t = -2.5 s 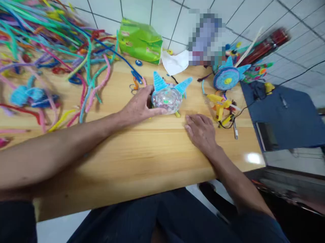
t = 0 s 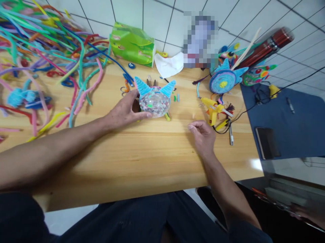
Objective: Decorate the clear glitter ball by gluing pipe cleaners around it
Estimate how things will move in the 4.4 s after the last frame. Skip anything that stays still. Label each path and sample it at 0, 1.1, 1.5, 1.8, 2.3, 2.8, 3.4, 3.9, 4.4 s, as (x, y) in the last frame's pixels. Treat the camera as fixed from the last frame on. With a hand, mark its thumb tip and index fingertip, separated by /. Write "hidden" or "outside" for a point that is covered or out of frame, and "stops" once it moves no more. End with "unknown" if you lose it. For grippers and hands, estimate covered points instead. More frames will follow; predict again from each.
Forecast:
left hand: (151, 115)/(146, 96) (152, 115)/(149, 97) (152, 114)/(148, 98) (152, 114)/(149, 95) (151, 115)/(149, 95) (153, 116)/(149, 95) (152, 118)/(149, 94) (139, 114)/(136, 96) (184, 165)/(166, 153)
right hand: (189, 124)/(189, 126) (305, 52)/(259, 76) (240, 71)/(222, 85) (170, 123)/(182, 137) (169, 120)/(169, 115) (164, 122)/(166, 111) (164, 123)/(167, 107) (168, 126)/(167, 131) (138, 166)/(137, 162)

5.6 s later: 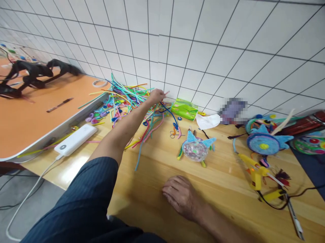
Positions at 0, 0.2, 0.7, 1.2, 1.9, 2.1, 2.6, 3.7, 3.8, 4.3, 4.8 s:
red pipe cleaner: (164, 97) (156, 89) (158, 82) (162, 90) (172, 126) (173, 124) (161, 106) (201, 176) (202, 177) (194, 181) (205, 193)
dark blue pipe cleaner: (171, 113) (167, 109) (158, 108) (160, 114) (168, 128) (168, 130) (166, 127) stops
left hand: (166, 97)/(164, 97) (159, 86)/(158, 89) (159, 82)/(158, 86) (161, 91)/(162, 93) (173, 133)/(174, 127) (173, 127)/(172, 128) (159, 108)/(159, 110) (212, 199)/(201, 195) (210, 199)/(200, 196) (200, 194)/(193, 198) (191, 199)/(185, 199)
right hand: (165, 192)/(163, 193) (165, 192)/(162, 194) (164, 192)/(162, 193) (164, 191)/(162, 193) (164, 190)/(162, 193) (165, 191)/(162, 193) (164, 190)/(162, 193) (213, 177)/(204, 178) (215, 178)/(205, 179) (210, 178)/(203, 181) (212, 189)/(203, 179)

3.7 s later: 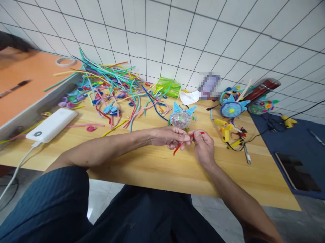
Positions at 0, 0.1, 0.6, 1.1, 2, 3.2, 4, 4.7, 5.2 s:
red pipe cleaner: (187, 138) (188, 139) (182, 145) (192, 152) (167, 121) (150, 117) stops
lilac pipe cleaner: hidden hidden hidden hidden hidden hidden (107, 107) (99, 84) hidden
left hand: (195, 139)/(188, 144) (194, 141)/(187, 146) (187, 146)/(182, 151) (180, 153)/(176, 155) (163, 119)/(157, 124) (99, 82)/(100, 85) (105, 96)/(106, 97) (90, 68)/(91, 71) unknown
right hand: (196, 130)/(189, 136) (197, 131)/(190, 137) (194, 134)/(189, 141) (195, 139)/(189, 138) (180, 142)/(179, 144) (172, 145)/(173, 149) stops

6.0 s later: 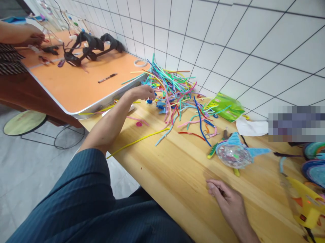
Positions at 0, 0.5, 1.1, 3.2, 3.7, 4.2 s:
mint green pipe cleaner: hidden hidden hidden (154, 57) (162, 78) (188, 113)
left hand: (154, 100)/(153, 102) (163, 94)/(164, 94) (169, 91)/(170, 91) (159, 34)/(153, 45) (170, 68)/(162, 69) (208, 136)/(201, 137)
right hand: (209, 183)/(205, 184) (208, 183)/(205, 183) (207, 182)/(205, 182) (206, 182)/(203, 183) (206, 182)/(203, 184) (212, 184)/(212, 173)

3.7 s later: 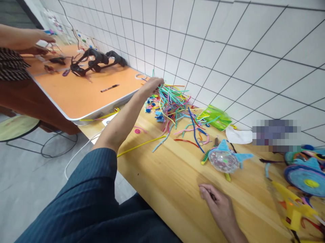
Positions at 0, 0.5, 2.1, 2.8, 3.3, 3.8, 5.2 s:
mint green pipe cleaner: (161, 91) (184, 122) (192, 151) (223, 184) (233, 205) (231, 199) (230, 187)
left hand: (168, 83)/(161, 84) (201, 143)/(195, 143) (172, 80)/(176, 76) (213, 180)/(205, 182) (222, 198)/(213, 198) (224, 196)/(216, 195) (221, 181)/(211, 187)
right hand: (201, 187)/(198, 191) (206, 189)/(206, 179) (206, 184)/(203, 183) unknown

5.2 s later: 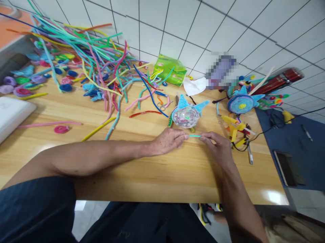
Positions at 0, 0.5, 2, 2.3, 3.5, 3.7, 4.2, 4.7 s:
mint green pipe cleaner: (194, 136) (192, 137) (210, 151) (209, 150) (217, 155) stops
light pink pipe cleaner: (50, 124) (50, 124) (48, 117) (75, 122) (195, 145) (203, 145) (204, 139) (204, 144)
white power bank: (13, 116) (13, 116) (13, 116) (11, 118) (2, 124) stops
left hand: (186, 136)/(179, 145) (191, 140)/(186, 143) (48, 112)/(50, 106) unknown
right hand: (200, 135)/(197, 137) (198, 138)/(199, 138) (187, 141)/(185, 139) (186, 142)/(184, 138) (193, 147)/(189, 140) (203, 146)/(199, 148) (212, 143)/(207, 142) (212, 146)/(206, 145)

